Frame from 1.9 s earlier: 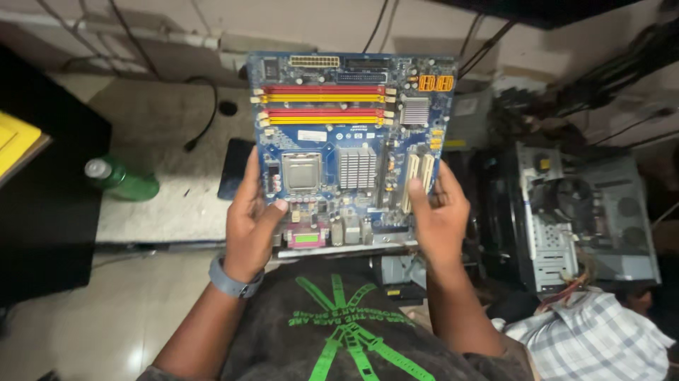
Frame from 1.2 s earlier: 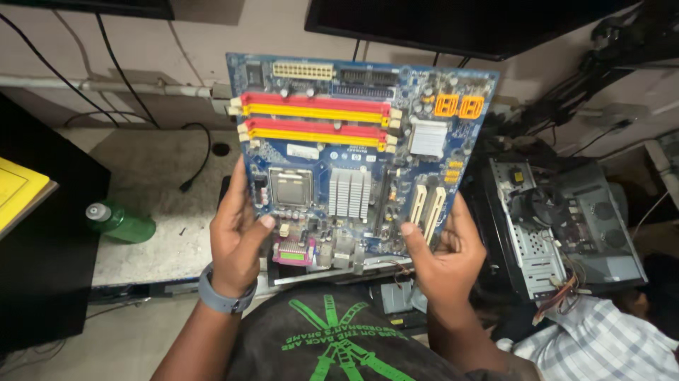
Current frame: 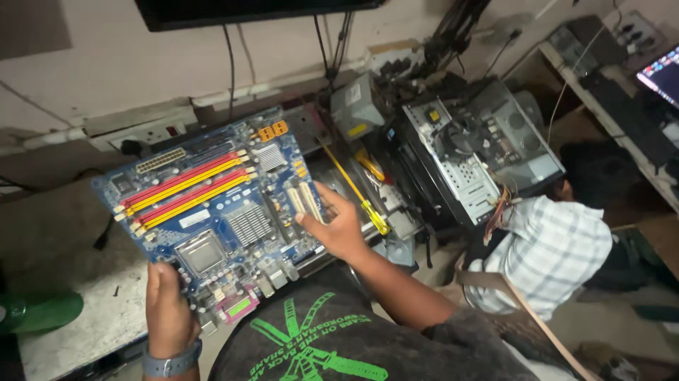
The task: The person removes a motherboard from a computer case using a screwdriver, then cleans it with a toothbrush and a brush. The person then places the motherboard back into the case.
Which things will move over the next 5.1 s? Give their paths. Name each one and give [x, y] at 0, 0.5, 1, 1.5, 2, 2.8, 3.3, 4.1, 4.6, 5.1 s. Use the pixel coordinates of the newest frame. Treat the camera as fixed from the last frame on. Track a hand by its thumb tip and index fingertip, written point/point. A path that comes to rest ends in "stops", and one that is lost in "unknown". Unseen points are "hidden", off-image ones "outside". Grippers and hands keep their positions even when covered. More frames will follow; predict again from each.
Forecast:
blue motherboard: [217, 217] [182, 244] [188, 243] [221, 255] [202, 300] [263, 261] [243, 205] [243, 190] [276, 196] [290, 201]
white and blue toothbrush: hidden hidden [424, 155] [424, 155] [424, 155] [431, 155] [406, 177] [333, 203] [328, 208] [334, 199]
left hand: [161, 263]/[173, 237] [118, 309]/[130, 284] [149, 306]/[156, 282] [199, 322]/[199, 308] outside/[191, 362] [250, 311]/[245, 300] [213, 259]/[216, 239] [209, 257]/[220, 240] [241, 270]/[228, 248] [253, 273]/[245, 257]
right hand: [299, 217]/[304, 183] [411, 172]/[406, 167] [401, 218]/[396, 217] [382, 241]/[379, 237] [375, 265]/[374, 263] [439, 172]/[449, 171] [411, 195]/[409, 184] [344, 211]/[334, 201] [348, 217]/[336, 198] [356, 214]/[340, 196]

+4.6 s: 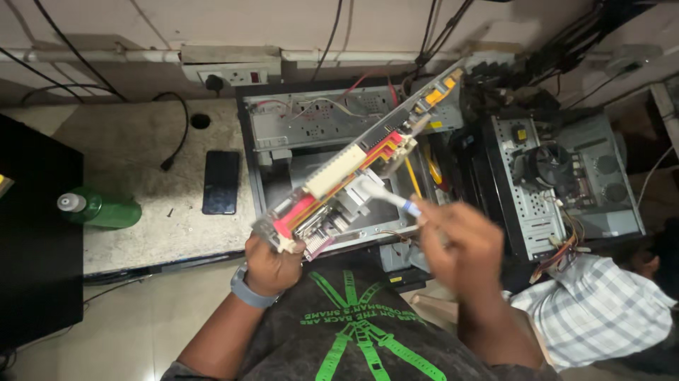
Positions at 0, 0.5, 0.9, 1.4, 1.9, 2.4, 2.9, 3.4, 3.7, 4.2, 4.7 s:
blue motherboard: [355, 175] [365, 184] [349, 178] [314, 167] [307, 161] [301, 160] [278, 154] [268, 155] [267, 155] [265, 152] [241, 151]
white and blue toothbrush: [398, 201] [407, 195] [396, 198] [359, 216] [335, 198] [337, 207] [360, 235] [368, 225] [358, 223] [352, 223] [349, 232]
left hand: [303, 237]/[296, 211] [311, 242]/[306, 224] [319, 223]/[319, 205] [284, 201]/[293, 189] [283, 206]/[290, 192] [274, 201]/[282, 189] [256, 203]/[263, 185] [246, 201]/[256, 186] [237, 201]/[254, 186] [231, 201]/[248, 185] [218, 200]/[233, 181]
right hand: [425, 220]/[420, 197] [437, 219]/[426, 197] [421, 220]/[419, 201] [379, 237]/[373, 219] [358, 241]/[341, 211] [353, 238]/[343, 210] [376, 249]/[371, 232] [381, 241]/[377, 229] [374, 242]/[369, 227] [365, 243]/[358, 227] [364, 248]/[358, 231]

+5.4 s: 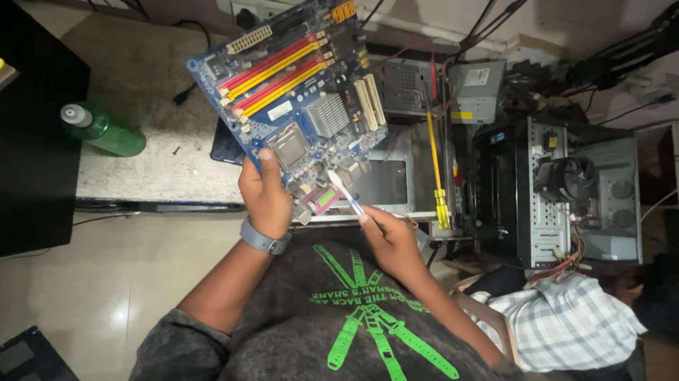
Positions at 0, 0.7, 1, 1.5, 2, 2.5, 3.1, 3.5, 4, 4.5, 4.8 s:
blue motherboard: [295, 106] [280, 102] [275, 106] [282, 104] [277, 98] [303, 108] [280, 118] [266, 143] [295, 136] [328, 147] [330, 159]
white and blue toothbrush: [349, 198] [363, 190] [394, 181] [369, 181] [371, 191] [376, 198] [403, 155] [374, 177] [491, 179] [523, 188] [522, 193]
left hand: [265, 151]/[278, 139] [252, 152]/[262, 134] [233, 148]/[251, 132] [238, 147]/[255, 131] [223, 138]/[241, 119] [235, 132]/[260, 119] [220, 145]/[243, 133] [214, 170]/[235, 157] [255, 168]/[266, 152] [293, 177]/[297, 162] [299, 192]/[301, 174]
right hand: [362, 217]/[357, 205] [377, 210]/[376, 195] [404, 201]/[404, 192] [379, 200]/[379, 191] [387, 209]/[385, 201] [390, 217]/[382, 209] [407, 171]/[408, 162] [383, 194]/[386, 177] [502, 201]/[505, 192] [536, 203]/[543, 198] [533, 203]/[552, 195]

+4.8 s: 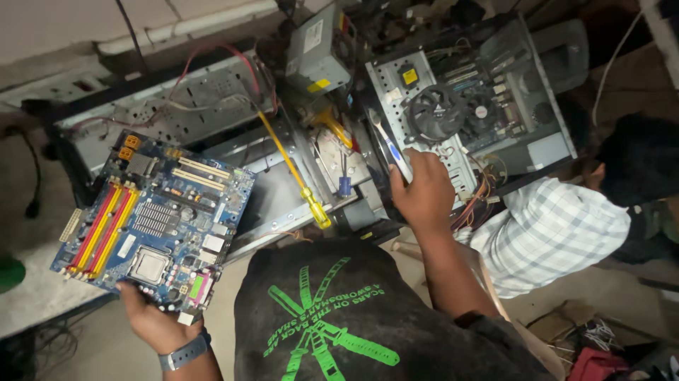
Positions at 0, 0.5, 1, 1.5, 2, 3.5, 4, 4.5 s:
blue motherboard: [157, 222] [146, 237] [100, 245] [105, 247] [107, 238] [22, 180] outside outside
yellow-handled paintbrush: [326, 119] [326, 119] [326, 119] [324, 118] [313, 124] [117, 351] [128, 352] [135, 256]
left hand: [118, 283]/[133, 253] [104, 295]/[120, 267] [50, 312]/[73, 276] [56, 309]/[81, 279] [59, 298]/[82, 269] [6, 266]/[33, 233] outside outside
right hand: [393, 167]/[407, 150] [355, 178]/[353, 167] [335, 139]/[340, 124] [337, 134]/[340, 128] [332, 143]/[335, 137] [268, 317]/[249, 278] [267, 295]/[248, 269] [258, 259]/[248, 231]

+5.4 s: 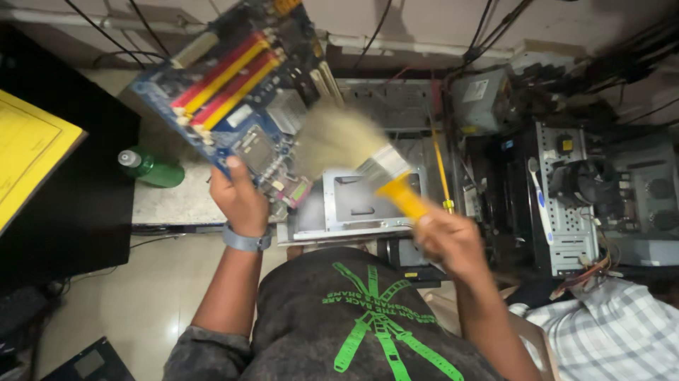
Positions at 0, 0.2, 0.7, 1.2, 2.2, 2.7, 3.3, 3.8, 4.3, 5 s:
blue motherboard: [244, 104] [253, 112] [222, 109] [276, 125] [307, 157] [300, 150] [276, 110] [266, 102] [240, 96] [218, 102]
yellow-handled paintbrush: [384, 169] [430, 153] [394, 156] [348, 254] [480, 139] [407, 164] [387, 198] [329, 220] [336, 214] [341, 214]
left hand: [235, 160]/[242, 150] [235, 164]/[244, 151] [198, 164]/[211, 146] [239, 175]/[245, 161] [261, 183]/[274, 173] [260, 169]/[272, 159] [241, 149]/[256, 138] [234, 140]/[249, 133] [223, 129]/[236, 121] [227, 139]/[235, 134]
right hand: [425, 222]/[417, 200] [451, 214]/[445, 192] [433, 216]/[434, 192] [397, 286]/[386, 254] [468, 219]/[494, 196] [429, 243]/[439, 219] [423, 267]/[423, 239] [391, 259]/[378, 239] [391, 254]/[384, 233] [384, 266]/[383, 242]

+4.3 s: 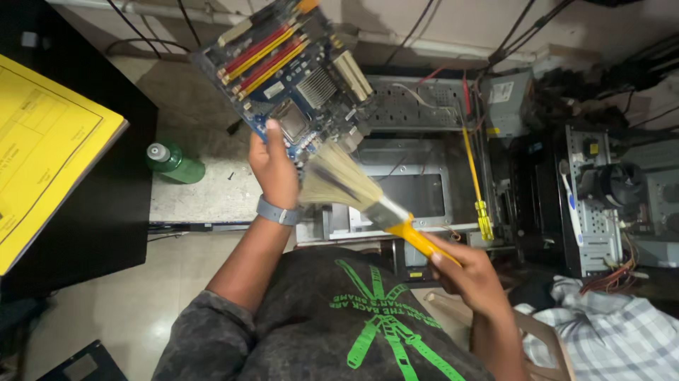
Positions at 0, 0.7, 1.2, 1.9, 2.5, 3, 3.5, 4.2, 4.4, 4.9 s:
blue motherboard: [289, 87] [269, 92] [262, 103] [332, 152] [377, 158] [390, 166] [376, 169] [380, 171] [390, 178] [422, 179]
yellow-handled paintbrush: [384, 212] [391, 211] [392, 212] [502, 186] outside [640, 230] [643, 228] [659, 224] stops
left hand: [270, 121]/[280, 113] [276, 132]/[282, 127] [272, 143]/[282, 146] [292, 182]/[299, 164] [346, 188]/[343, 170] [371, 201]/[356, 174] [355, 203]/[340, 176] [330, 185]/[335, 176] [345, 192]/[344, 204] [379, 198]/[387, 194]
right hand: [437, 253]/[426, 231] [429, 265]/[425, 240] [428, 270]/[421, 245] [514, 247]/[532, 234] [669, 263]/outside [636, 266]/[640, 270] [656, 275]/[674, 277] [509, 249]/[519, 238] [484, 230]/[494, 209] [429, 202]/[452, 176]

